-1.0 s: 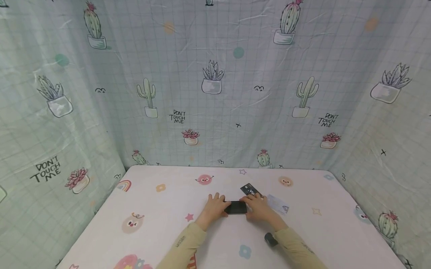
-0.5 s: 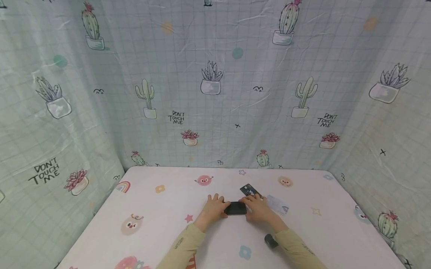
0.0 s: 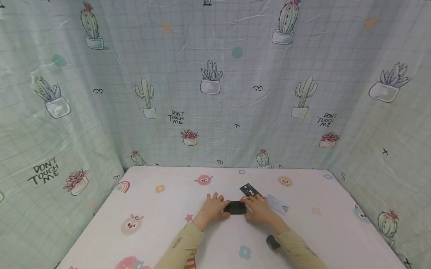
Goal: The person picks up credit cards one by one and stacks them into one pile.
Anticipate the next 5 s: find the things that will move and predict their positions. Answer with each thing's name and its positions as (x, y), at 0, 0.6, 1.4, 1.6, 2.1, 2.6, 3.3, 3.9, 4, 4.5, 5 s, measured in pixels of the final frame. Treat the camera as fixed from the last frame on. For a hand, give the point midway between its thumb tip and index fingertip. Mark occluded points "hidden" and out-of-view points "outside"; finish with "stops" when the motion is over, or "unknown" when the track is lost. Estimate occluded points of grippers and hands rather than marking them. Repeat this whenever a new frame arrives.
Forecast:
left hand: (229, 210) (231, 205) (240, 198) (242, 195) (245, 193) (247, 195) (239, 196) stops
right hand: (242, 209) (246, 206) (254, 201) (255, 199) (254, 198) (254, 197) (250, 197) stops

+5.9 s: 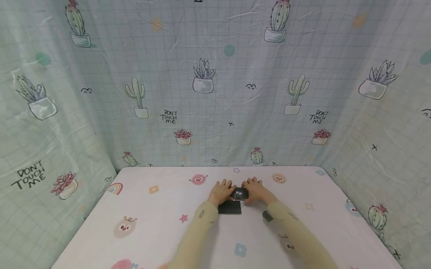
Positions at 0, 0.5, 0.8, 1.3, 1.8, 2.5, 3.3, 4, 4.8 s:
black VIP card: (239, 194) (239, 194) (240, 193) (238, 193) (238, 192) (237, 192) (234, 197) (230, 202) (229, 206)
left hand: (234, 193) (233, 194) (233, 193) (232, 193) (231, 193) (230, 193) (227, 198) (223, 202) (222, 208)
right hand: (243, 196) (242, 196) (243, 196) (241, 195) (241, 194) (241, 194) (239, 199) (235, 203) (234, 207)

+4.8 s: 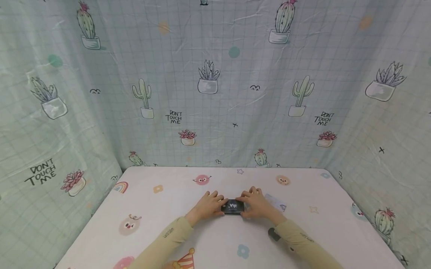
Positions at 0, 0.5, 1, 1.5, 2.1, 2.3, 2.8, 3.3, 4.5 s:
right hand: (237, 208) (237, 208) (237, 209) (237, 210) (237, 210) (237, 210) (238, 210) (238, 209) (246, 211)

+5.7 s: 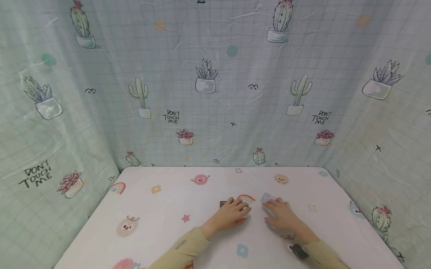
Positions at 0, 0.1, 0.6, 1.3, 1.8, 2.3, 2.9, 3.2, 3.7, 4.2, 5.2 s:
left hand: (248, 215) (251, 215) (259, 211) (262, 203) (264, 202) (264, 203) stops
right hand: (263, 212) (265, 212) (274, 210) (277, 207) (275, 205) (273, 206) stops

